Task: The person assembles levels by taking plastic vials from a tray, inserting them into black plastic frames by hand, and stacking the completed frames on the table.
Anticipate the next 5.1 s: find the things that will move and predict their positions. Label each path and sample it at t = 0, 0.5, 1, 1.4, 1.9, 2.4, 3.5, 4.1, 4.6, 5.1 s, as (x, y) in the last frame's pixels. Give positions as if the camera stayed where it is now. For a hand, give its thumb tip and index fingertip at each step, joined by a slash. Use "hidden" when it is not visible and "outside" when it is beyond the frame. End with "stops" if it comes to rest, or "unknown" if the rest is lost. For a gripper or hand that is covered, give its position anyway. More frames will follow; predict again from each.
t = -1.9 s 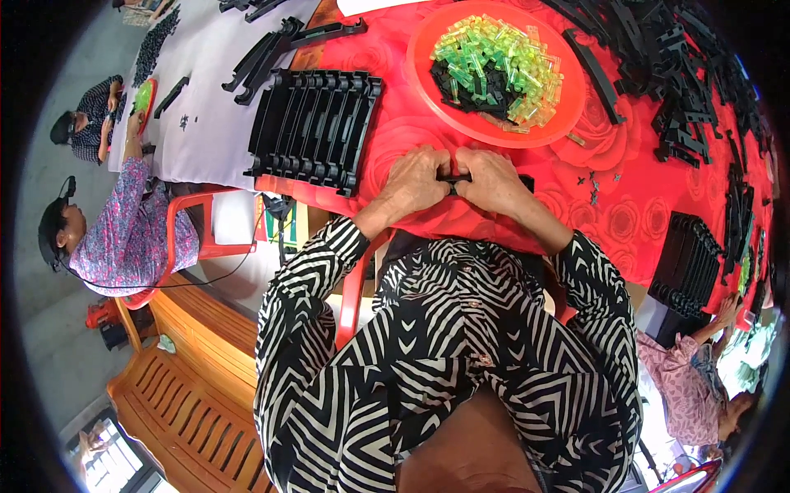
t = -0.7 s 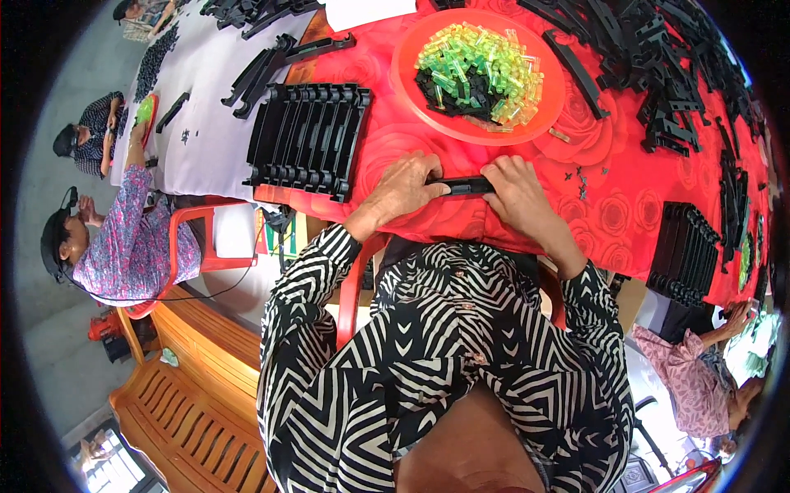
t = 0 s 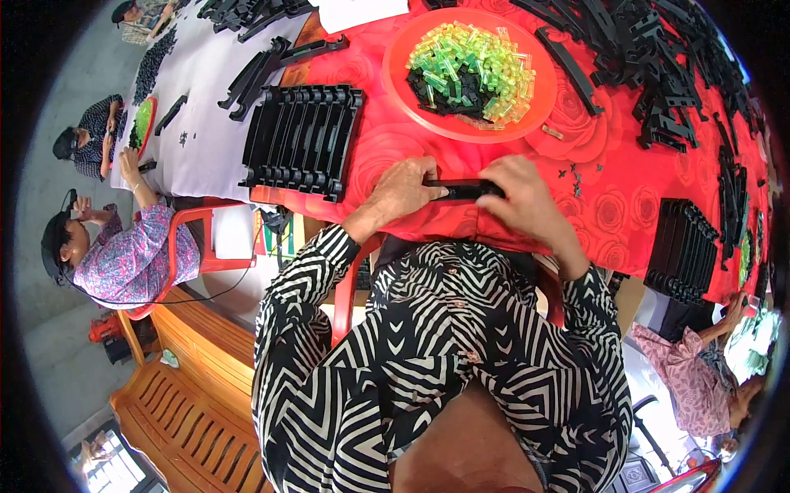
black plastic level frame: (453, 190) (445, 187) (448, 185) (449, 187) (449, 187) (449, 188) (449, 191) (437, 186) (430, 195) (316, 144)
yellow-green level vial: (553, 132) (555, 127) (481, 185) (460, 190) (462, 190) (457, 191) (501, 180) (516, 199) stops
left hand: (444, 195)/(428, 184) (443, 190)/(427, 173) (445, 192)/(429, 180) (449, 195)/(433, 181) (455, 197)/(433, 185) (455, 198)/(434, 185) (447, 196)/(433, 183) (416, 206)/(410, 182) (418, 218)/(411, 196) (327, 169)/(307, 162)
right hand: (485, 197)/(488, 179) (557, 132)/(563, 125) (486, 188)/(483, 176) (474, 193)/(472, 184) (475, 193)/(473, 185) (476, 198)/(471, 195) (511, 184)/(512, 176) (524, 201)/(525, 196) stops

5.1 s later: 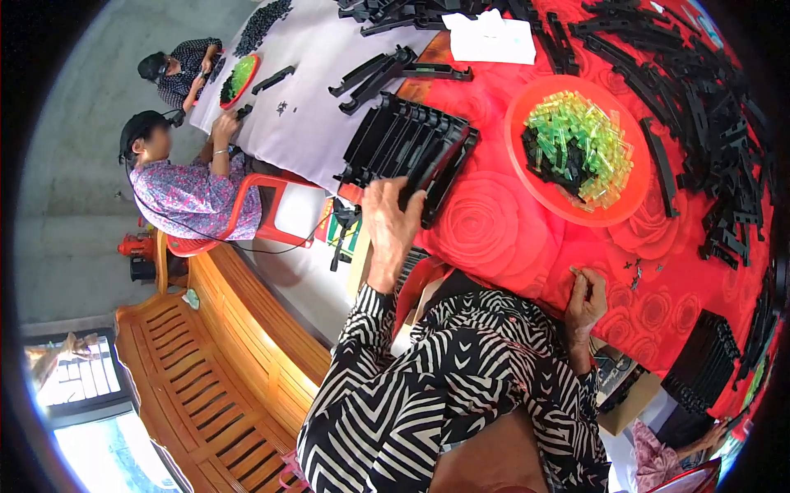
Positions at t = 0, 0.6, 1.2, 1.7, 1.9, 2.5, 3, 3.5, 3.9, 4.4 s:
black plastic level frame: (421, 170) (364, 135) stops
black plastic level frame: (660, 165) (660, 165) (660, 165) (660, 165) (660, 165) (659, 161) (654, 202) (538, 241) stops
yellow-green level vial: (574, 271) (571, 269) (571, 270) (608, 246) (627, 229) (637, 223) stops
left hand: (420, 194)/(404, 181) (377, 157)/(361, 146) (388, 157)/(371, 146) (529, 256)/(527, 252) (530, 256)/(528, 253) (533, 258)/(531, 253) (524, 250)/(523, 239) (503, 243)/(504, 203) (502, 244)/(501, 209) (506, 246)/(509, 223)
right hand: (583, 276)/(583, 270) (580, 275)/(581, 269) (579, 276)/(580, 269) (615, 250)/(615, 247) (631, 228)/(635, 224) (658, 196)/(671, 189) (649, 255)/(663, 243) (572, 272)/(576, 251) (567, 275)/(574, 257) (585, 259)/(591, 245)

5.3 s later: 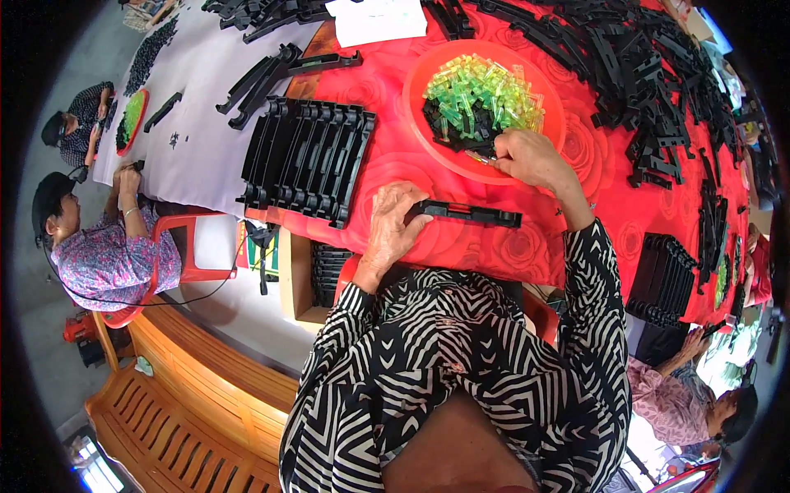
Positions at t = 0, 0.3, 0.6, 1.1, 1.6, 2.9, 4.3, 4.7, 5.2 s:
yellow-green level vial: (560, 170) (560, 170) (560, 170) (560, 170) (560, 170) (560, 170) (541, 196) (470, 211) (465, 210)
yellow-green level vial: (491, 160) (499, 165) (457, 215) (453, 207) (456, 205) (457, 208) (459, 208) hidden hidden
left hand: (427, 219)/(424, 196) (430, 220)/(422, 191) (443, 234)/(438, 209) (445, 230)/(442, 209) (445, 227)/(453, 206) (443, 227)/(441, 205) (440, 223)/(450, 207) stops
right hand: (499, 163)/(509, 156) (509, 174)/(511, 169) (475, 229)/(471, 218) (463, 213)/(467, 208) (457, 207)/(467, 206) (517, 215)/(515, 199) (548, 198)/(555, 188) (476, 215)/(478, 206) (473, 219)/(470, 207)

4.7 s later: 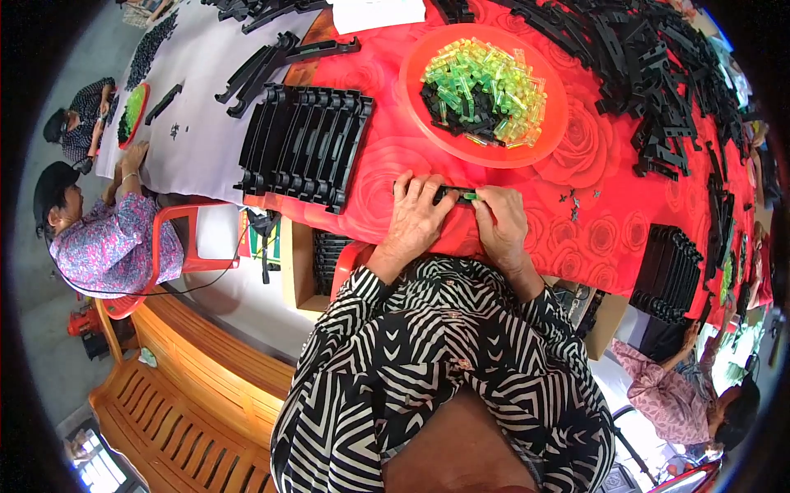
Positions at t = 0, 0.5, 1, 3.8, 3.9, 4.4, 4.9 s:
yellow-green level vial: (470, 196) (465, 195) (462, 196) (467, 193) (472, 193) (493, 196) (455, 193)
right hand: (477, 200)/(479, 190) (474, 205)/(471, 192) (467, 206)/(469, 194) (470, 197)/(471, 189) (467, 197)/(468, 190) (499, 200)/(502, 193) (460, 198)/(460, 187)

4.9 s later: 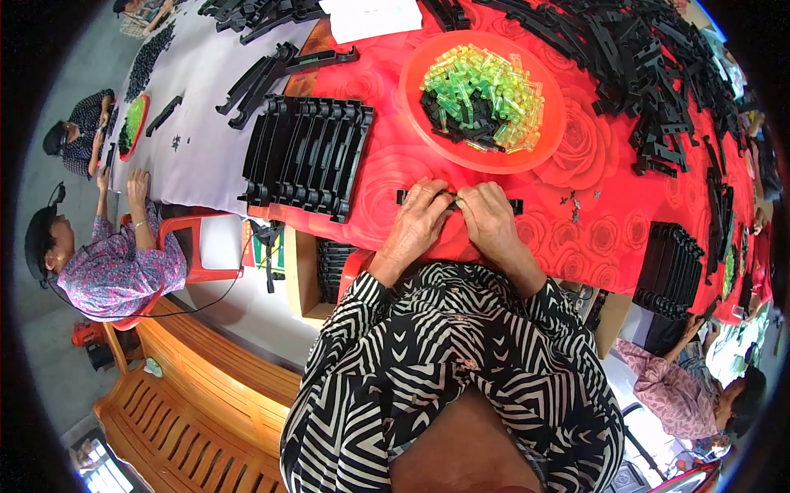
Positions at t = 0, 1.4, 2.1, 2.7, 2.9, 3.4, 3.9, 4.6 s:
yellow-green level vial: (458, 198) (537, 171) hidden hidden hidden (547, 173) stops
small black plastic clip: hidden hidden hidden (484, 127) (489, 161) (466, 232) (461, 231) (452, 204)
left hand: (447, 212)/(449, 199) (436, 211)/(442, 196) (443, 209)/(442, 194) (442, 208)/(441, 191) (441, 207)/(437, 190) (455, 227)/(456, 234) (452, 223)/(455, 231) (427, 214)/(429, 206)
right hand: (463, 204)/(462, 193) (546, 174)/(550, 165) (482, 134)/(485, 124) (490, 128)/(499, 125) (491, 165)/(501, 161) (477, 246)/(480, 237) (476, 243)/(474, 233) (478, 221)/(475, 212)

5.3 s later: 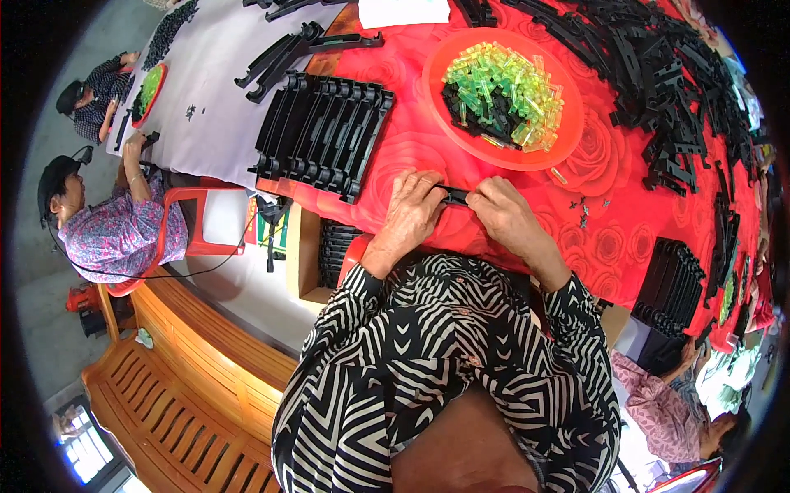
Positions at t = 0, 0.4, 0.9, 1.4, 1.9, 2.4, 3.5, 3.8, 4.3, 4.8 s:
right hand: (478, 211)/(474, 202) (477, 212)/(476, 203) (479, 210)/(476, 200) (484, 199)/(485, 191) (468, 197)/(482, 191) (467, 196)/(478, 191) (494, 211)/(494, 205) (484, 215)/(487, 201) (484, 216)/(485, 202) (476, 199)/(486, 206)

